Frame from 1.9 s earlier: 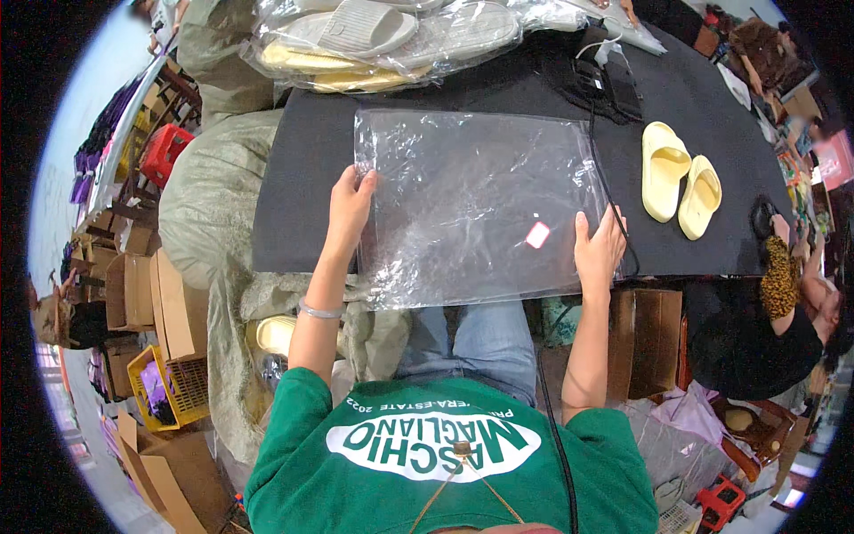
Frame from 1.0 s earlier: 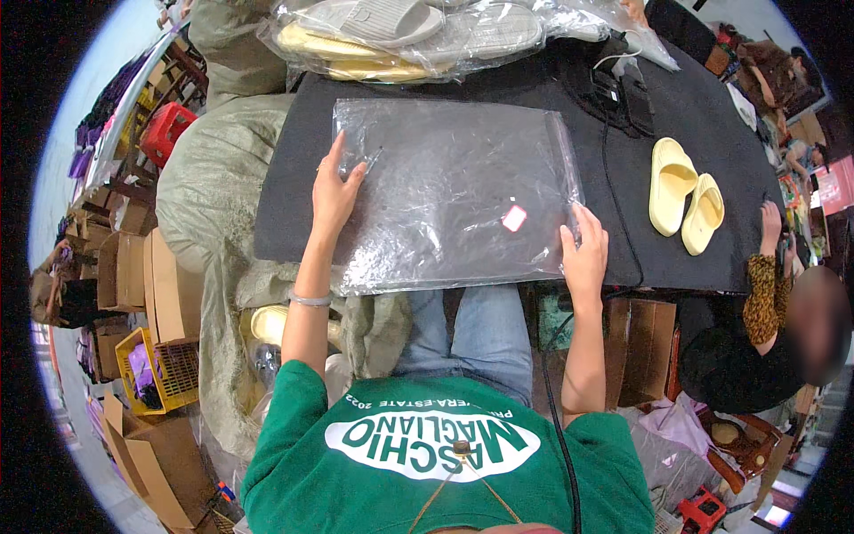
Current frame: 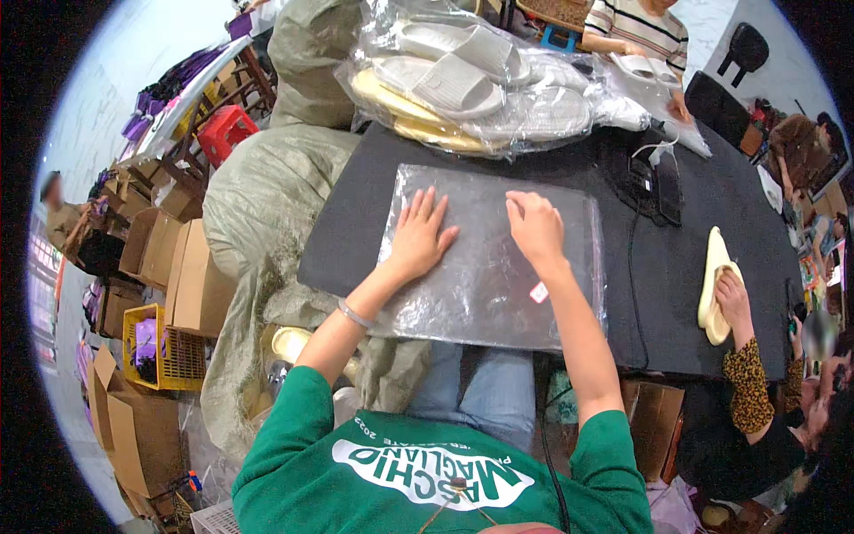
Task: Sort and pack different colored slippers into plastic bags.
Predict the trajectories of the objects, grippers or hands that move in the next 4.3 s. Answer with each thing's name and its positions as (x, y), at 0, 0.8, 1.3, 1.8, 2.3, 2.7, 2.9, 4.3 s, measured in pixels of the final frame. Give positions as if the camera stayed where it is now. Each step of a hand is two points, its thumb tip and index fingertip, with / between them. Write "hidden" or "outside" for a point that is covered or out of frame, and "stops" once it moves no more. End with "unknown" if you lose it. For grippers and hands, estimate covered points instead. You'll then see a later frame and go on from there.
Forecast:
left hand: (454, 230)/(440, 198) (450, 242)/(441, 209) (451, 241)/(443, 209) (453, 234)/(444, 207) (454, 232)/(446, 204) (450, 231)/(443, 209) (449, 232)/(444, 211) (465, 94)/(457, 106)
right hand: (513, 205)/(513, 198) (510, 221)/(506, 217) (513, 217)/(509, 213) stops

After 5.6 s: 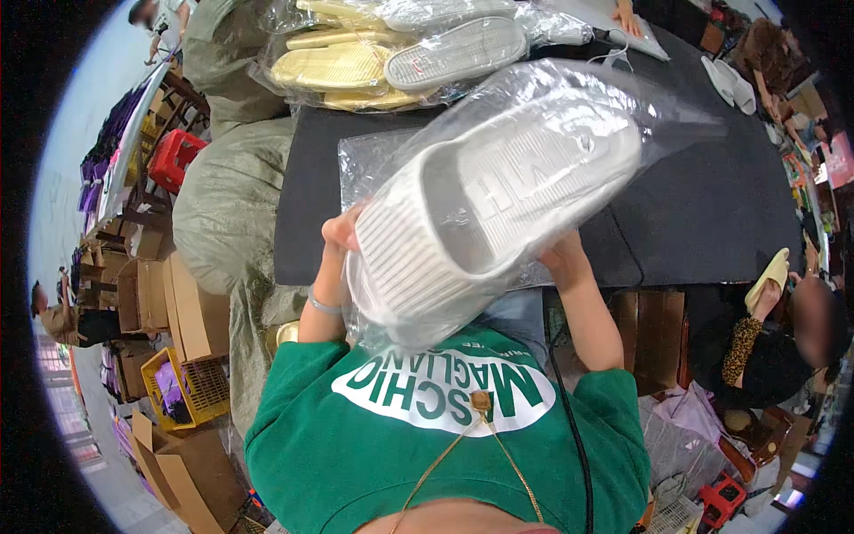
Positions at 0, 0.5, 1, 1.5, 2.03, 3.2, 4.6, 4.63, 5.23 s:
pair of light grey slippers: (480, 207) (446, 211) (446, 214) (445, 215) (443, 213) (448, 203) (352, 246) (357, 246) (473, 202)
clear plastic slipper bag: (504, 194) (467, 211) (465, 209) (460, 212) stops
left hand: (348, 215)/(391, 176) (370, 147)/(373, 139) (375, 245)/(355, 225) (382, 301)/(373, 318) (353, 284)/(357, 290) (380, 248)/(356, 220) (427, 259)/(418, 226) (427, 258)/(418, 225) (428, 250)/(403, 209)
right hand: (544, 192)/(516, 179) (536, 261)/(529, 240) (611, 231)/(617, 209) (568, 232)/(569, 226) (580, 244)/(571, 245) (449, 222)/(445, 197) (355, 239)/(361, 226) (358, 242)/(362, 229) (470, 187)/(484, 177)

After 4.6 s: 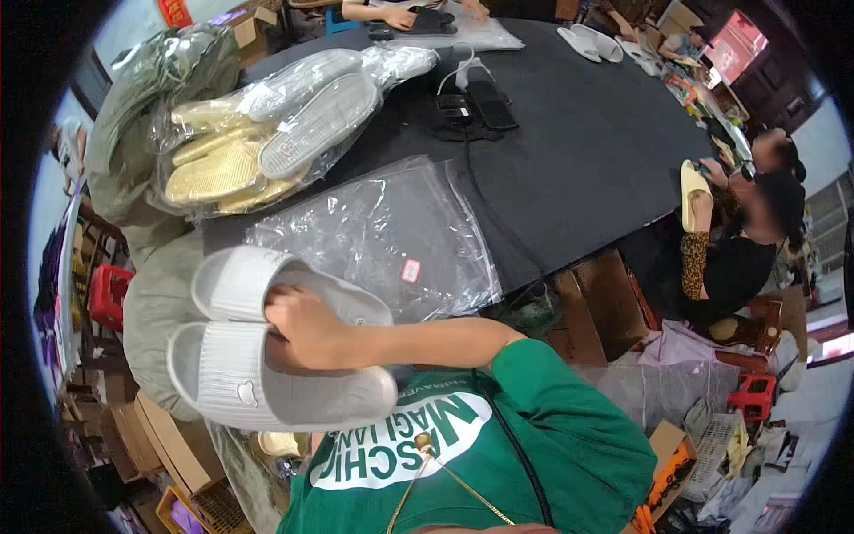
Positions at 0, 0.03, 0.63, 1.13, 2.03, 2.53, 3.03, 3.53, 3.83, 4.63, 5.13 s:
pair of light grey slippers: (280, 340) (286, 339) (376, 257) (377, 258) (384, 256) (382, 256) (383, 256) (382, 255) (383, 257) (407, 254) (383, 262)
left hand: (353, 325)/(336, 299) (353, 325)/(335, 298) (352, 318)/(316, 289) (332, 313)/(311, 291) (297, 232)/(278, 211) unknown
right hand: (278, 335)/(279, 321) (282, 336)/(282, 323) (366, 247)/(375, 232) (362, 253)/(372, 232) (373, 251)/(382, 228) (374, 250)/(382, 226) (374, 253)/(382, 227) (376, 251)/(380, 225) (373, 254)/(381, 227) (408, 249)/(414, 233) (399, 271)/(397, 253)

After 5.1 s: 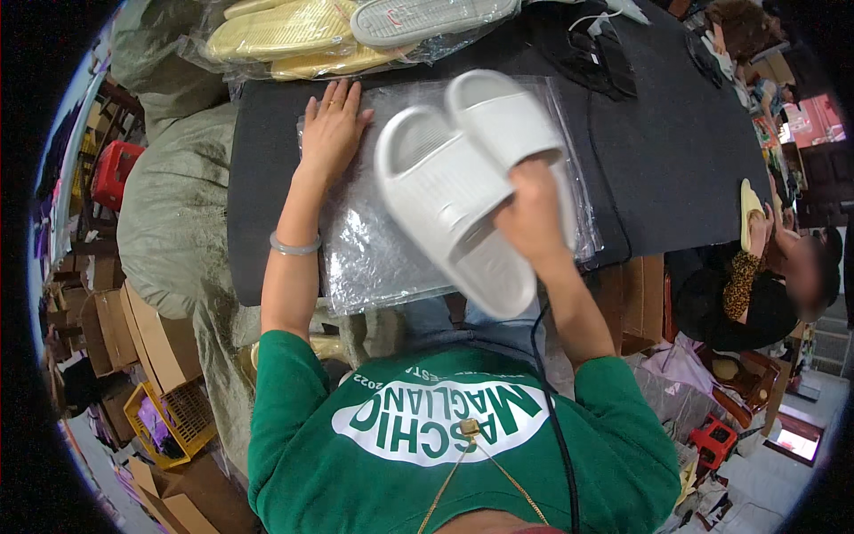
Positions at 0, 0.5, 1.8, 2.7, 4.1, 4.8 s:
pair of light grey slippers: (480, 184) (497, 198) (677, 168) stops
bagged pair of black slippers: hidden hidden hidden (289, 399) (186, 298) (609, 118)
right hand: (498, 200)/(502, 179) (505, 200)/(511, 179) (419, 81)/(403, 77) (408, 84)/(388, 88) (482, 132)/(439, 40) (667, 111)/(675, 77)

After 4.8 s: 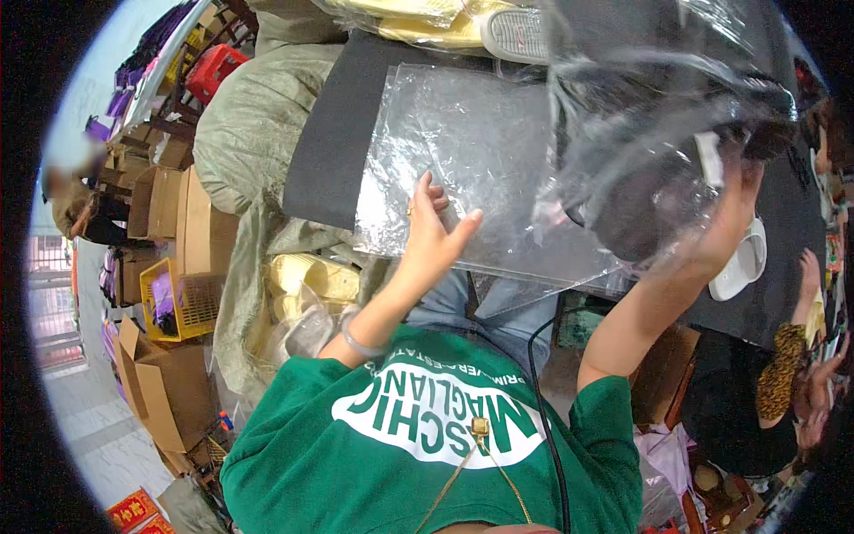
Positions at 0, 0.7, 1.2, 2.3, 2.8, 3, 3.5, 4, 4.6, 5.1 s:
bagged pair of black slippers: (667, 154) (486, 178) (502, 169) (514, 165) stops
bunch of bagged yellow and grey slippers: (314, 296) (314, 296) (314, 296) (309, 305) (318, 299) (321, 296) (284, 314) (142, 132) outside (406, 54)
left hand: (471, 212)/(425, 173) (402, 184)/(403, 153) (341, 220)/(335, 191) (301, 309)/(278, 285) (312, 313)/(293, 286) (323, 308)/(303, 289) (259, 313)/(249, 299) unknown
right hand: (721, 154)/(740, 125) (605, 127)/(600, 85) (485, 193)/(501, 133) (495, 118)/(490, 110) (501, 120)/(495, 113) (500, 120)/(493, 113) (496, 123)/(490, 117) (499, 121)/(492, 115) (490, 124)/(484, 119) (499, 125)/(493, 117)

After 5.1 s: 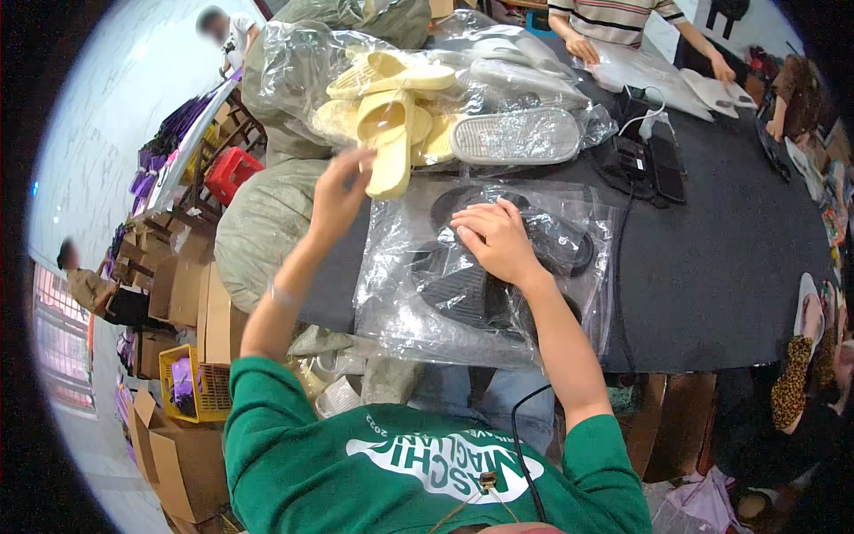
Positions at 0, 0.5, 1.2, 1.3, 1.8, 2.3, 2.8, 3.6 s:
bunch of bagged grey and yellow slippers: (334, 387) (334, 395) (339, 393) (339, 396) (342, 396) (331, 402) (271, 391) (224, 126)
left hand: (366, 172)/(373, 154) (339, 416)/(317, 409) (347, 413)/(345, 414) (346, 412)/(346, 421) (351, 417)/(362, 420) (338, 423)/(336, 427) (215, 410)/(220, 406) (127, 57)/(127, 42)

